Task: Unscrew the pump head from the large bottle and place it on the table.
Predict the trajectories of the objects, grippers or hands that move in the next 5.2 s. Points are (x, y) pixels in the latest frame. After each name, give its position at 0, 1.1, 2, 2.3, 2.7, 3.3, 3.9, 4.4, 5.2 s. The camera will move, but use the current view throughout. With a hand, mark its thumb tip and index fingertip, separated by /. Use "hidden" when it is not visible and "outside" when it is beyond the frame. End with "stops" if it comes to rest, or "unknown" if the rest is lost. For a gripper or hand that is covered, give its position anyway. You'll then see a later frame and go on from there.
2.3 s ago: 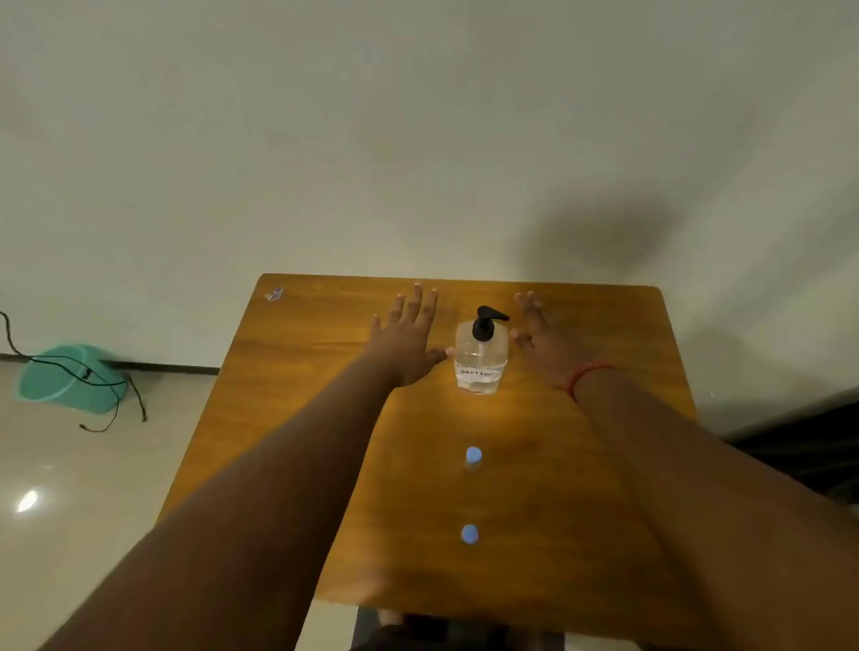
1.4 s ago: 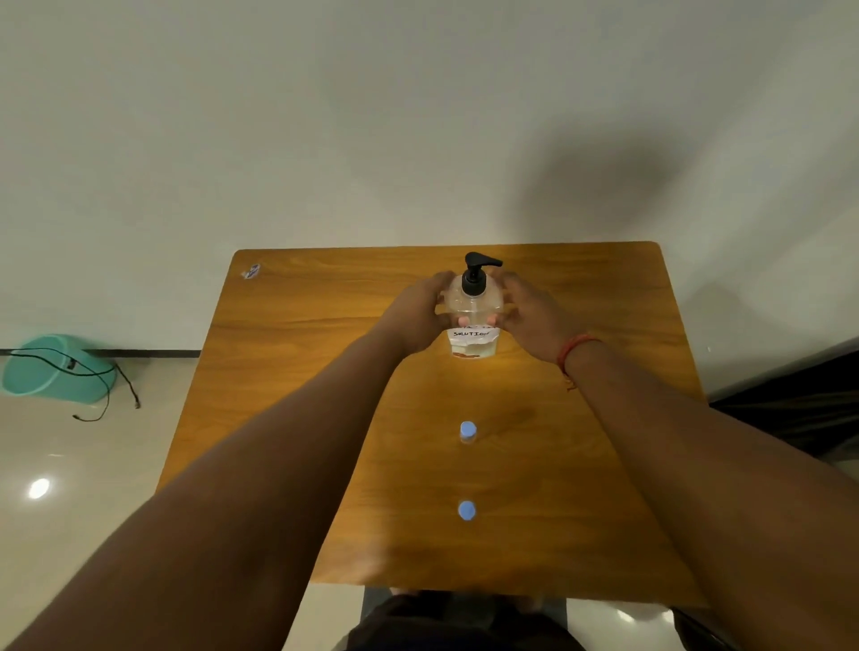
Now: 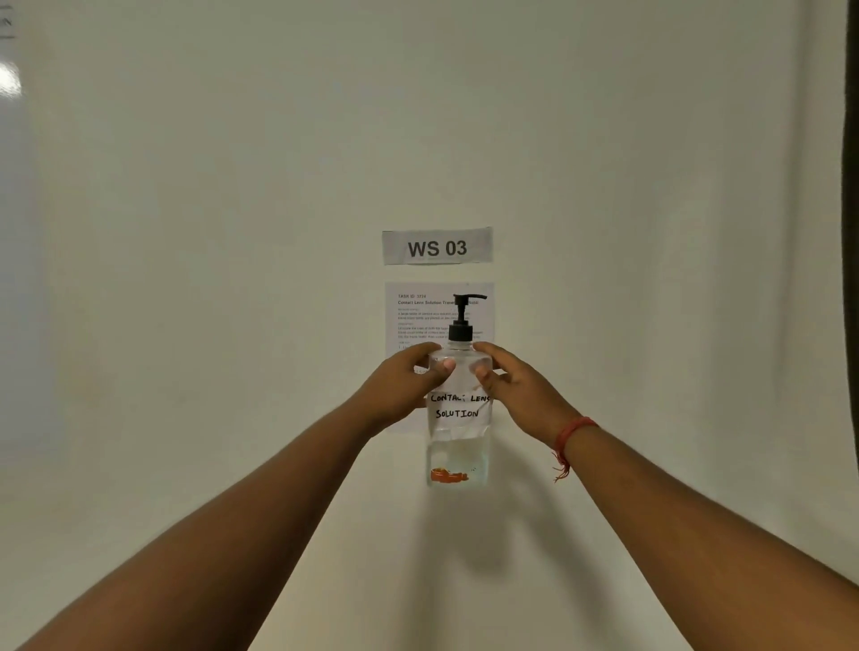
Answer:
large clear labeled bottle: (459, 417) (464, 385) (470, 395) (472, 399) stops
black pump head with tube: (462, 322) (458, 291) (468, 294) stops
left hand: (453, 358)/(449, 348) (455, 330)/(451, 322) (461, 335)/(458, 328) (463, 335)/(461, 328) (464, 333)/(461, 324) (467, 337)/(460, 331) stops
right hand: (476, 363)/(472, 343) (479, 327)/(472, 313) (462, 298)/(456, 310) (468, 298)/(456, 306) (463, 298)/(471, 307) (464, 303)/(468, 307) (465, 309)/(468, 311) (464, 308)/(469, 310) (471, 305)/(472, 310)

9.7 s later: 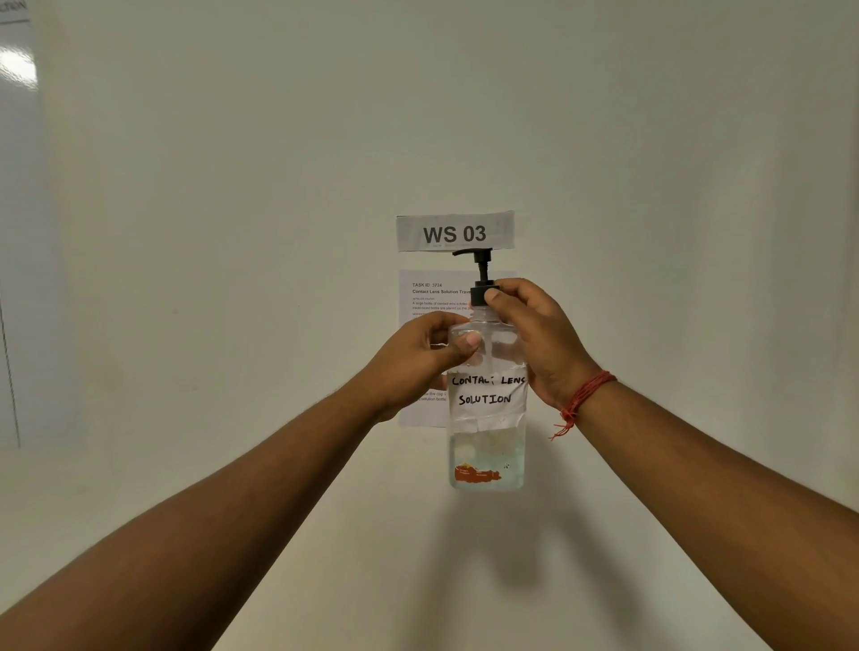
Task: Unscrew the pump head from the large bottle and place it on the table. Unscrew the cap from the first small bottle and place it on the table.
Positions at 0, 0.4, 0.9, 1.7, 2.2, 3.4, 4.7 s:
large clear labeled bottle: (487, 404) (489, 405) (492, 408) (486, 420) (466, 437) (437, 512) outside
black pump head with tube: (483, 283) (486, 283) (489, 284) (488, 278) (502, 242) (551, 338) outside
left hand: (480, 333)/(473, 324) (480, 334)/(475, 324) (483, 336)/(478, 325) (484, 350)/(474, 338) (465, 376)/(453, 357) (430, 458)/(420, 431) outside
right hand: (490, 294)/(479, 295) (502, 293)/(474, 295) (504, 295)/(479, 296) (495, 290)/(476, 292) (502, 255)/(492, 252) (548, 353)/(545, 345) outside

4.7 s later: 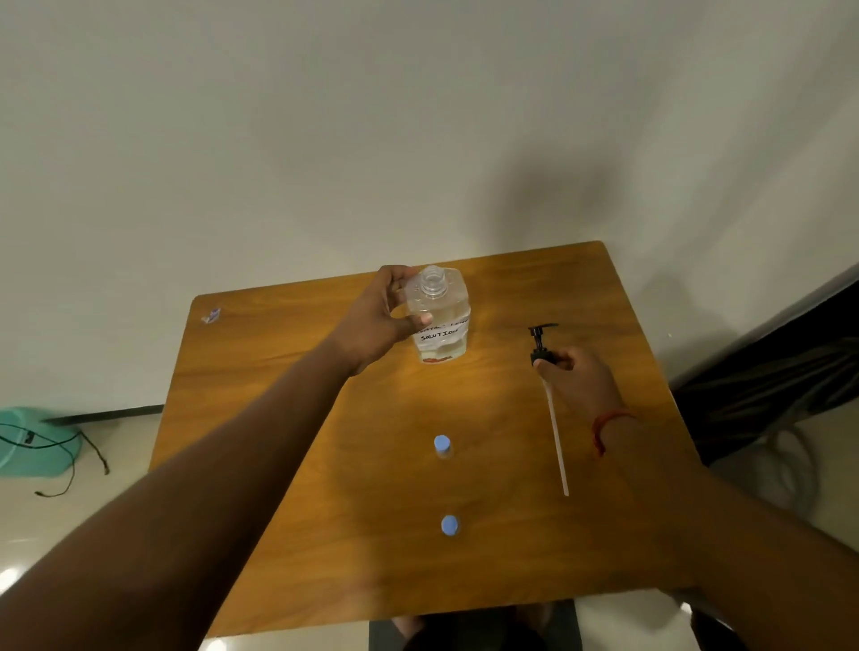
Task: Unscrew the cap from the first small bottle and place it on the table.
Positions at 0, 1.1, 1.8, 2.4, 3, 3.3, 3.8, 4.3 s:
large clear labeled bottle: (440, 318) (445, 350) stops
black pump head with tube: (542, 353) (561, 397) (567, 398) stops
small clear bottle: (443, 454) (443, 454) (443, 454) (443, 454) (443, 454) (448, 455) (459, 442) (456, 249)
small blue cap: (442, 443) (442, 443) (442, 443) (442, 443) (442, 443) (449, 443) (461, 419) (452, 181)
left hand: (426, 323)/(417, 282) (436, 356)/(429, 319) (435, 366)/(416, 311) (420, 457)/(408, 418) (438, 463)/(436, 427) (442, 458)/(447, 432) (455, 435)/(462, 417) (444, 219)/(461, 203)
right hand: (539, 359)/(544, 355) (558, 399)/(568, 403) (560, 401)/(572, 406) (521, 407)/(527, 397) (440, 455)/(439, 438) (445, 452)/(447, 437) (461, 420)/(459, 409) (460, 176)/(446, 173)

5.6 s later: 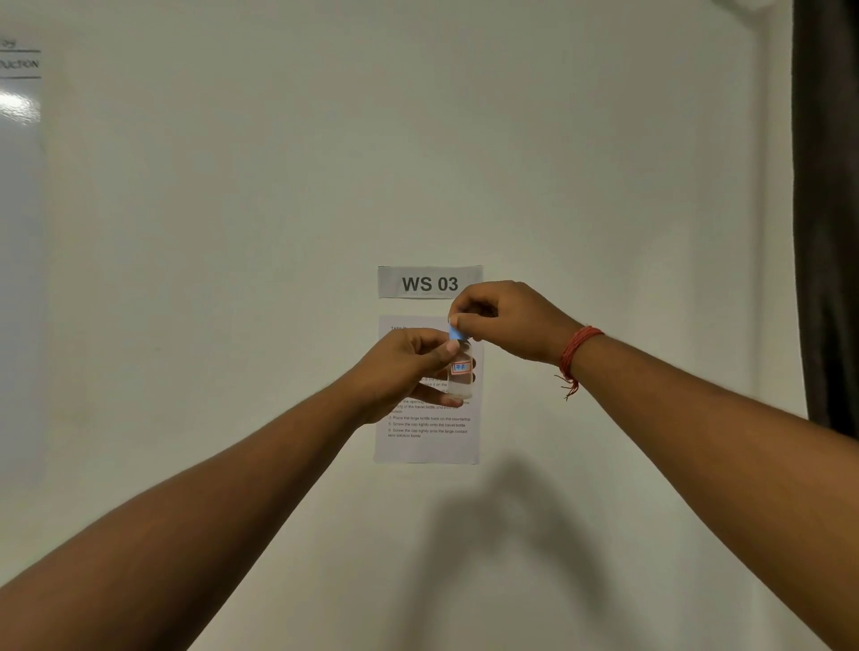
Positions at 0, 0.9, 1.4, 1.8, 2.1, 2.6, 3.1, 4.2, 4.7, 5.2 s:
small clear bottle: (460, 370) (451, 375) (448, 372) (447, 372) (446, 375) (448, 380) (451, 381) (447, 385) stops
small blue cap: (458, 332) (453, 332) (448, 332) (448, 333) (447, 335) (450, 342) (453, 344) (449, 345) (448, 350) (447, 352)
left hand: (459, 342)/(471, 351) (451, 345)/(467, 353) (447, 343)/(464, 352) (445, 342)/(462, 352) (445, 348)/(460, 357) (447, 353)/(462, 360) (450, 355)/(464, 362) (446, 358)/(462, 365) stops
right hand: (454, 318)/(453, 324) (447, 326)/(441, 328) (447, 322)/(440, 320) (436, 314)/(444, 316) (445, 318)/(441, 314) (449, 329)/(444, 326) (448, 330)/(446, 330) (450, 330)/(440, 322) (447, 336)/(440, 324) (445, 343)/(441, 327)

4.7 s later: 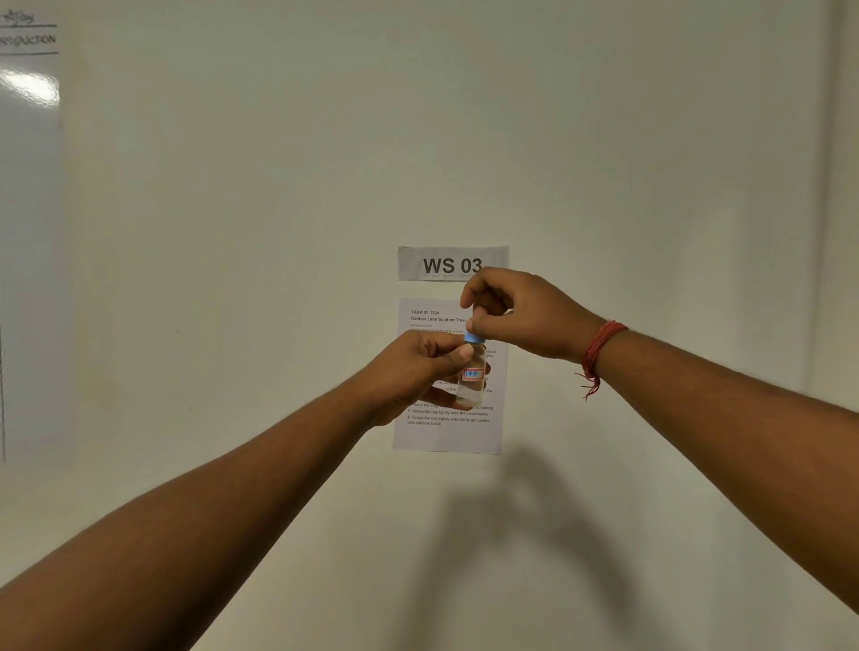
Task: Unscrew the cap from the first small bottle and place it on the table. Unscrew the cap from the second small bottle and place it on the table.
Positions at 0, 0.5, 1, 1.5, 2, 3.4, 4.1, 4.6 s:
small clear bottle: (472, 376) (470, 378) (468, 379) (470, 392) (462, 577) outside outside outside
small blue cap: (474, 334) (472, 337) (470, 340) (477, 333) (494, 535) outside outside outside
left hand: (470, 348)/(488, 353) (471, 350)/(488, 356) (467, 354)/(485, 359) (466, 369)/(482, 370) (456, 564)/(467, 552) outside outside outside
right hand: (473, 320)/(465, 306) (470, 327)/(466, 310) (467, 330)/(465, 313) (481, 331)/(474, 316) (496, 534)/(494, 526) outside outside outside

